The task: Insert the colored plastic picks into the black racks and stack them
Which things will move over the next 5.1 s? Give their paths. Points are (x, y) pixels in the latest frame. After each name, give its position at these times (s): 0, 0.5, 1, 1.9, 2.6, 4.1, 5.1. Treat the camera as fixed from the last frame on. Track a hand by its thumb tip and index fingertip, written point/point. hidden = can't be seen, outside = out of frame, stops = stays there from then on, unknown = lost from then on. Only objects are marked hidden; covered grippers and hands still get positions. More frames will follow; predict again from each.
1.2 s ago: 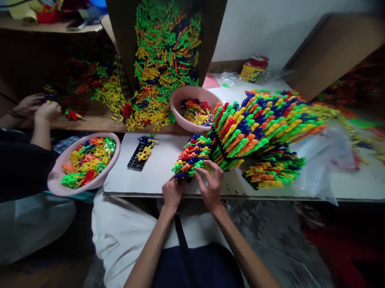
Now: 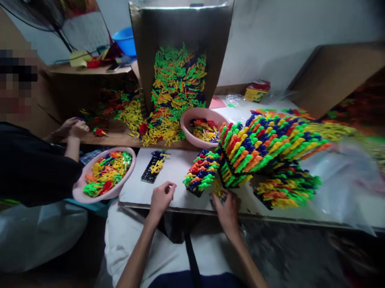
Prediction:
black perforated rack: (152, 169) (152, 169) (152, 169) (152, 169) (159, 181) (156, 187) (179, 194)
bunch of yellow picks: (157, 166) (165, 161) (203, 207) (199, 188) (200, 191) hidden hidden
bunch of yellow picks: (217, 188) (217, 188) (217, 188) hidden (224, 195) hidden (180, 172)
left hand: (174, 183)/(175, 184) (164, 163)/(162, 163) (197, 208)/(199, 206) (195, 199)/(197, 199) (164, 187)/(159, 181) (179, 172)/(179, 166) (166, 177)/(165, 177)
right hand: (215, 192)/(219, 190) (216, 198)/(215, 196) (205, 208)/(202, 203) (207, 191)/(205, 186) (224, 206)/(221, 202) unknown

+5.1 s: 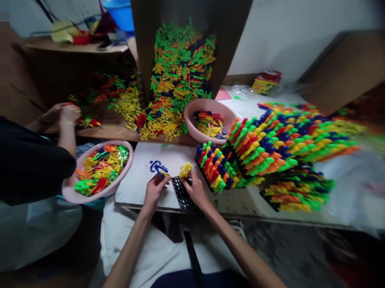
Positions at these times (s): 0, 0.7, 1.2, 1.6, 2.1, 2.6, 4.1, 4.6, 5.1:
black perforated rack: (183, 194) (186, 194) (185, 196) (189, 204) (188, 202) (187, 197) (179, 182) (178, 183) (180, 188)
bunch of yellow picks: (185, 170) (195, 169) (196, 172) (195, 179) (187, 179) (182, 171) (187, 167) stops
left hand: (169, 176)/(168, 175) (181, 177)/(180, 176) (178, 183)/(175, 178) (192, 186)/(191, 183) (184, 179)/(184, 175) (182, 178)/(179, 181) unknown
right hand: (180, 177)/(182, 174) (189, 177)/(189, 172) (193, 184)/(187, 180) (195, 188)/(188, 181) (188, 195)/(187, 184) (189, 195)/(187, 184) (184, 179)/(183, 170) stops

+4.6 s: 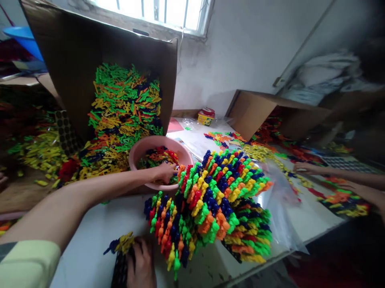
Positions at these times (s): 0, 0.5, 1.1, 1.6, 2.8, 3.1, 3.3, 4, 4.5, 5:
black perforated rack: (120, 270) (119, 285) outside outside outside outside outside outside outside outside
handful of mixed colored picks: hidden (171, 167) (66, 214) (88, 251) hidden hidden hidden hidden hidden hidden
bunch of green picks: hidden hidden hidden (108, 236) (101, 219) (109, 210) stops
bunch of blue picks: hidden hidden hidden hidden (139, 226) (139, 226) (139, 226) (143, 216) (74, 239) (108, 264)
right hand: (134, 255)/(129, 241) (134, 253)/(128, 243) (130, 251)/(128, 242) (130, 278)/(138, 249) outside/(138, 267) outside/(137, 268) stops

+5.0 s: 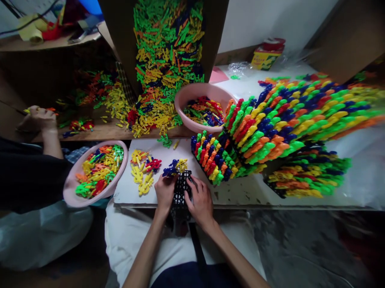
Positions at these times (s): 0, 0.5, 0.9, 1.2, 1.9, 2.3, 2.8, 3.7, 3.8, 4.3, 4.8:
black perforated rack: (182, 190) (181, 189) (180, 191) (179, 190) (186, 197) (183, 196) (182, 198) (179, 192) (178, 193) (183, 197) (178, 194)
bunch of red picks: (155, 165) (155, 165) (156, 161) (163, 158) (180, 185) (179, 175) stops
bunch of yellow picks: hidden hidden hidden hidden (149, 179) (149, 179) (149, 179) (141, 169) (148, 173) (175, 175) (193, 178)
left hand: (177, 175)/(175, 176) (176, 175)/(174, 175) (154, 167)/(153, 162) (161, 159)/(161, 158) (187, 189)/(182, 184) (182, 178)/(180, 177) (184, 180)/(182, 182) (147, 177)/(141, 180) (150, 189)/(145, 188) (178, 192)/(175, 187) (178, 201)/(177, 190)
right hand: (187, 190)/(186, 179) (187, 190)/(187, 179) (188, 190)/(186, 179) (187, 190)/(186, 179) (190, 190)/(185, 185) (187, 190)/(186, 180) (186, 179)/(183, 176) (181, 176)/(183, 174) (182, 177)/(183, 176) (186, 185)/(187, 176) (188, 180)/(189, 176)

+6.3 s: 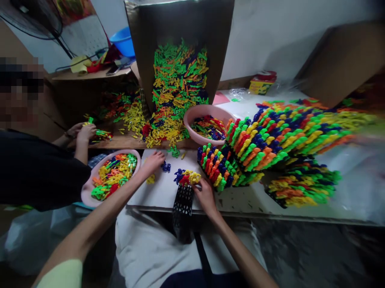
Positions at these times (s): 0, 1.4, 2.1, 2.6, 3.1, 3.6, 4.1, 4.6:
black perforated rack: (183, 200) (178, 199) (176, 202) (174, 200) (173, 200) (178, 196) (177, 199) (184, 200)
bunch of blue picks: (165, 166) (187, 186) (189, 186) (188, 186) (190, 184) (192, 183) hidden hidden
bunch of yellow picks: (151, 178) (151, 178) (151, 178) (151, 178) (151, 178) (152, 162) (164, 167) (176, 182)
left hand: (160, 162)/(165, 163) (192, 189)/(188, 194) (190, 190)/(191, 195) (190, 188)/(189, 189) (191, 191)/(189, 191) (156, 166)/(151, 167) (168, 183)/(169, 179) (182, 187)/(180, 188)
right hand: (192, 182)/(194, 184) (199, 192)/(195, 189) (197, 181)/(194, 183) (195, 183)/(192, 180) (194, 182)/(191, 179) (200, 193)/(201, 184) (182, 203)/(178, 195) (192, 204)/(186, 199)

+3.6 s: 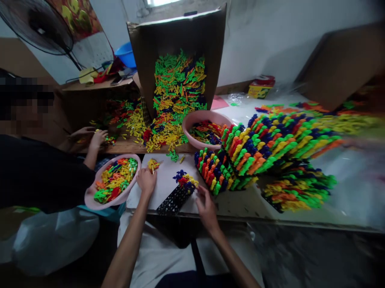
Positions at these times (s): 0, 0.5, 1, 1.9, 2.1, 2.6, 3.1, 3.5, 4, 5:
black perforated rack: (174, 199) (174, 202) (181, 204) (184, 206) (184, 206) (185, 203) (182, 204) (185, 207) (188, 204) (189, 204)
bunch of yellow picks: (152, 166) (161, 171) (174, 186) (180, 187) (181, 185) (184, 184) hidden hidden hidden hidden
bunch of orange picks: hidden (161, 169) (161, 169) (161, 169) (161, 169) (162, 165) (156, 191) (180, 191) (184, 189) (184, 188)
left hand: (155, 170)/(150, 171) (165, 186)/(166, 183) (179, 191)/(178, 191) (184, 189)/(181, 191) (184, 189)/(182, 191) (167, 168)/(168, 167) (159, 198)/(160, 196) (184, 199)/(182, 195) (185, 197)/(185, 194) (186, 195)/(185, 197)
right hand: (196, 197)/(198, 188) (178, 207)/(175, 199) (188, 207)/(182, 202) (191, 207)/(185, 203) (191, 207)/(185, 202) (190, 206)/(185, 203) (188, 208)/(183, 203) stops

